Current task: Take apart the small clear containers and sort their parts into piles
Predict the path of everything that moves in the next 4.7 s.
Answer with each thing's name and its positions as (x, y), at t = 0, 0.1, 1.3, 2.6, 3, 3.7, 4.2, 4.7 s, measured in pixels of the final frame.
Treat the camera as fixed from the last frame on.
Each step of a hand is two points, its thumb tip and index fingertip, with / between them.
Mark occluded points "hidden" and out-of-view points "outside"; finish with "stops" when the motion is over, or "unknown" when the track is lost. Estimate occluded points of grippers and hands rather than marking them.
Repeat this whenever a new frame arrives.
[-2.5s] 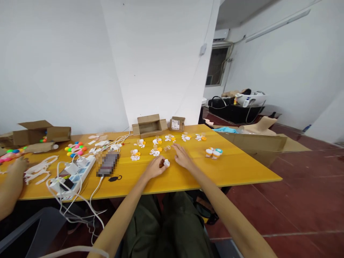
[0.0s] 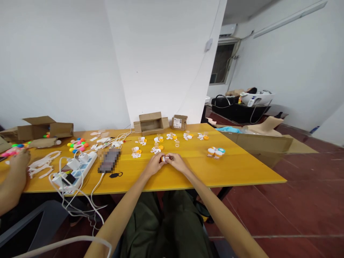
right hand: (164, 160)/(164, 161) (164, 160)/(164, 161) (165, 159)/(166, 160) (167, 158)/(168, 156) (165, 158)/(168, 157) (164, 157)/(165, 158) (165, 156)/(166, 161) (166, 156)/(168, 162)

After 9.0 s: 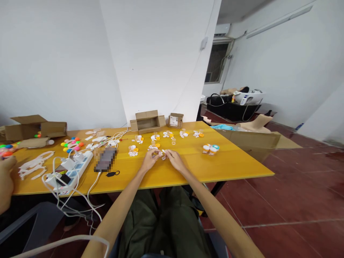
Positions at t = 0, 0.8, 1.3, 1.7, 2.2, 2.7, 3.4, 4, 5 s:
stack of small white printed discs: (163, 156) (162, 157) (164, 155) (166, 154) (167, 151) (168, 148) (169, 146) stops
right hand: (164, 151)/(165, 158) (166, 154)/(164, 153) (160, 159)/(157, 160) (165, 155)/(162, 156) (167, 151)/(165, 149) (167, 151)/(165, 152) (169, 151)/(168, 148) (172, 149)/(171, 151) (169, 151)/(166, 150)

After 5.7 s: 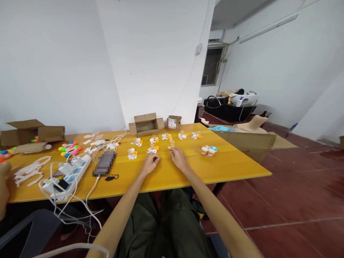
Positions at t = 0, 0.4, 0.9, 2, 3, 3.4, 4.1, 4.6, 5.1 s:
right hand: (172, 153)/(167, 151) (173, 152)/(169, 151) (174, 151)/(173, 149) (170, 150)/(168, 149) (157, 160)/(155, 157) (158, 161)/(156, 154) stops

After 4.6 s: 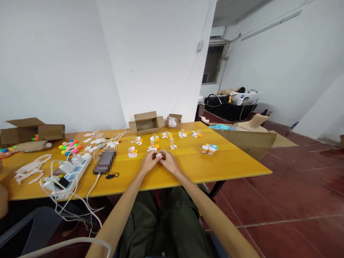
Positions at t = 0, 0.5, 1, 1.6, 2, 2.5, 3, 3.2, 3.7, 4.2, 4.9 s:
round white container cap: (159, 156) (158, 157) (157, 155) (155, 151) (155, 151) (156, 152) (167, 151) (169, 150) (167, 144) stops
left hand: (162, 156)/(160, 156) (163, 157)/(160, 157) (161, 155)/(159, 156) (152, 147)/(154, 155) (155, 149)/(156, 153) (160, 152)/(156, 154) (159, 153)/(156, 156) (159, 155)/(156, 159) (160, 156)/(156, 161) (161, 159)/(160, 161) (163, 162)/(161, 160)
right hand: (158, 160)/(157, 154) (159, 161)/(157, 155) (157, 161)/(155, 154) (155, 164)/(154, 154) (155, 164)/(153, 155) (156, 158)/(154, 152) (166, 153)/(165, 153) (170, 152)/(167, 153) (165, 150)/(161, 146) (165, 153)/(162, 149) (163, 159)/(161, 160)

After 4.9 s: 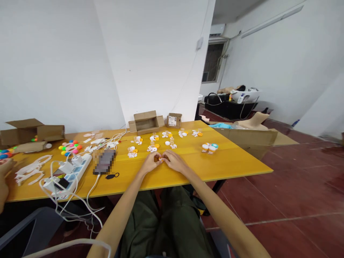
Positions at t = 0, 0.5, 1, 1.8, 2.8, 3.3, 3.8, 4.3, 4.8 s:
right hand: (163, 159)/(161, 160) (163, 159)/(162, 161) (164, 160)/(163, 160) (164, 161)/(163, 161) (163, 160)/(163, 161) (168, 155)/(169, 156) (163, 159)/(163, 161) stops

